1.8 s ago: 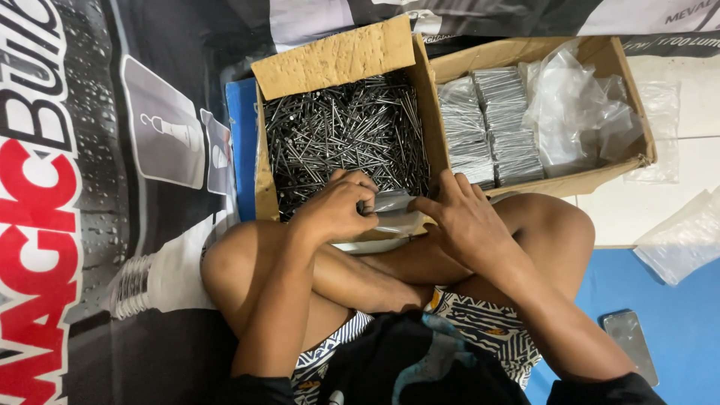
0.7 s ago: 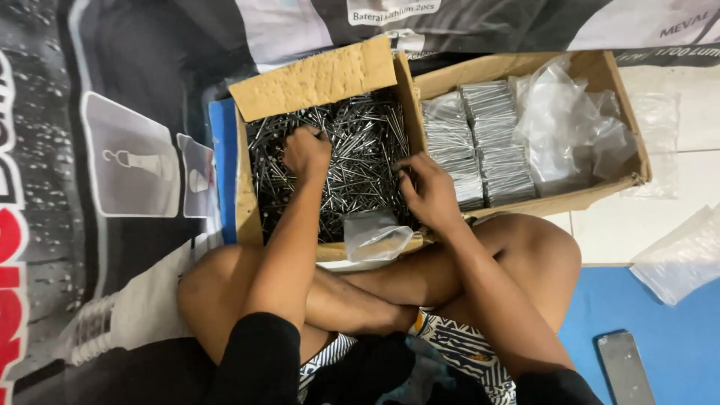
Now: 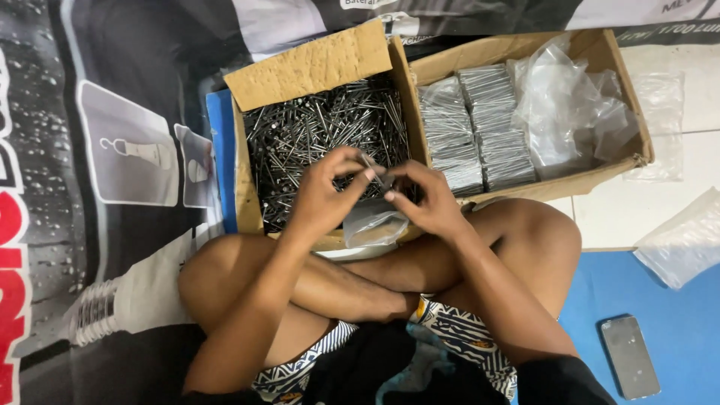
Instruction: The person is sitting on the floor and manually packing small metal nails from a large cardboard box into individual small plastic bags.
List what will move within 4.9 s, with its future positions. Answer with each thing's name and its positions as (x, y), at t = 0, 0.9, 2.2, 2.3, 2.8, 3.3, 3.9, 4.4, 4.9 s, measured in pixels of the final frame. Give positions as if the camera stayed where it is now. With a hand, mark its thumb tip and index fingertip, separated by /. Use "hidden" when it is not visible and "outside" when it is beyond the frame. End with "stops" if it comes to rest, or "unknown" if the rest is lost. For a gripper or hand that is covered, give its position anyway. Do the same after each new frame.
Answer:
small clear plastic bag of nails: (375, 225) (369, 223) (359, 213) (363, 209) (373, 224) (374, 223) (365, 224) (364, 215) (368, 218)
left hand: (370, 174)/(370, 160) (371, 233)/(364, 205) (339, 213)/(341, 203) (340, 210)/(346, 196) (357, 225)/(360, 214) (359, 246)/(358, 216) (347, 236)/(353, 221) (345, 222)/(348, 216) (342, 222)/(344, 212)
right hand: (385, 192)/(380, 178) (394, 237)/(395, 227) (381, 216)/(374, 219) (379, 210)/(370, 210) (315, 145)/(326, 130) (333, 114)/(334, 106) (368, 244)/(374, 249) (371, 230)/(373, 229) (356, 184)/(361, 178)

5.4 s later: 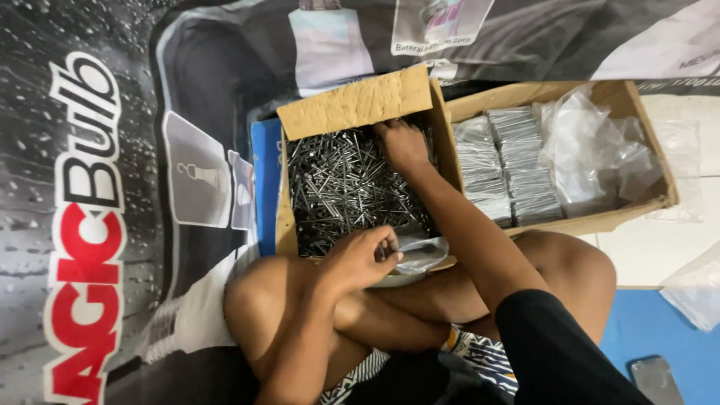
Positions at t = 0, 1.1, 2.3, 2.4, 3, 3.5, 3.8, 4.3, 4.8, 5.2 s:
small bunch of metal nails: hidden hidden hidden hidden (416, 177) (471, 252) (427, 275) (426, 270) (463, 253) (444, 279)
left hand: (397, 261)/(396, 254) (397, 268)/(392, 259) (397, 266)/(390, 258) (397, 267)/(390, 258) (399, 272)/(395, 261) (398, 270)/(394, 261) (398, 273)/(394, 263) (400, 268)/(393, 260) (405, 268)/(400, 257) (406, 274)/(402, 267)
right hand: (381, 144)/(377, 129) (422, 268)/(424, 271) (377, 150)/(376, 134) (378, 149)/(376, 134) (401, 175)/(401, 165) (460, 254)/(467, 245) (435, 286)/(443, 281) (435, 286)/(447, 282) (460, 261)/(475, 262) (449, 294)/(458, 289)

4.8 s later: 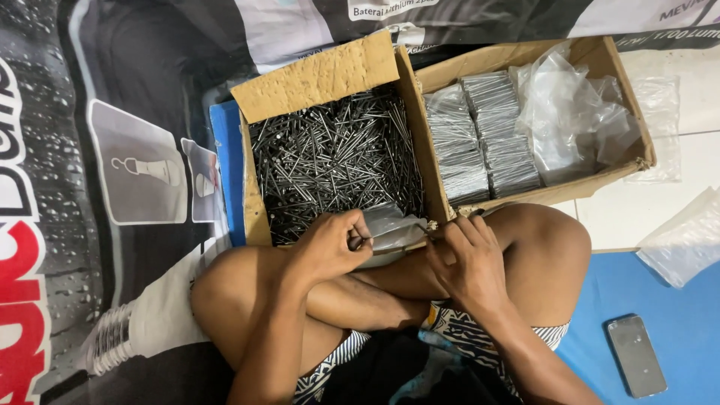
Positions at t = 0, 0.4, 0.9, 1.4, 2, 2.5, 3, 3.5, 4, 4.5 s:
small clear plastic bag of nails: (393, 228) (394, 230) (385, 229) (392, 231) (383, 236) (388, 240) (386, 237) (391, 237) (382, 244) (380, 242)
small bunch of metal nails: (431, 233) (412, 261) hidden hidden hidden hidden hidden hidden hidden hidden
left hand: (371, 252)/(367, 241) (373, 258)/(369, 251) (377, 256)/(370, 246) (376, 256)/(369, 245) (375, 253)/(362, 239) (369, 248)/(372, 244) (369, 237)/(370, 238) (374, 249)/(372, 242) (371, 261)/(353, 237) (359, 256)/(351, 239)
right hand: (428, 241)/(443, 242) (417, 276)/(425, 271) (401, 251)/(400, 240) (423, 265)/(419, 237) (417, 251)/(422, 255) (418, 260)/(431, 265) (417, 244)/(421, 247) (415, 194)/(411, 185) (400, 171)/(400, 173) (387, 178)/(387, 167)

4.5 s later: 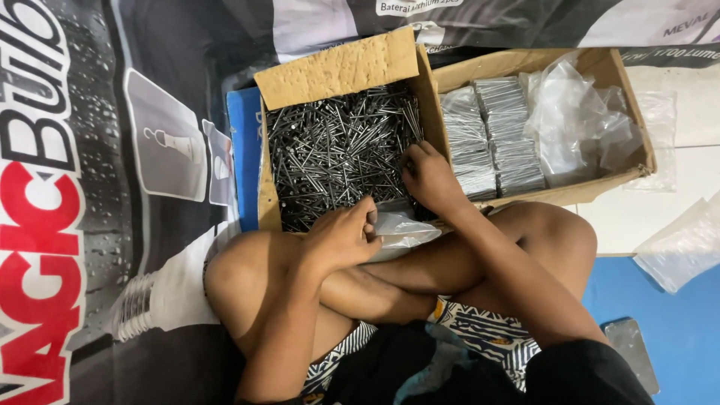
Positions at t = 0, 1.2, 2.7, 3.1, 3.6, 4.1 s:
small bunch of metal nails: hidden hidden (396, 171) (421, 182) (422, 223) hidden
left hand: (381, 241)/(373, 224) (387, 232)/(384, 225) (383, 240)/(380, 228) (385, 233)/(383, 225) (387, 223)/(384, 216) (387, 219)/(385, 217)
right hand: (404, 171)/(404, 160) (407, 236)/(417, 243) (387, 177)/(399, 181) (415, 199)/(419, 154) (437, 226)/(431, 221) (409, 228)/(409, 213)

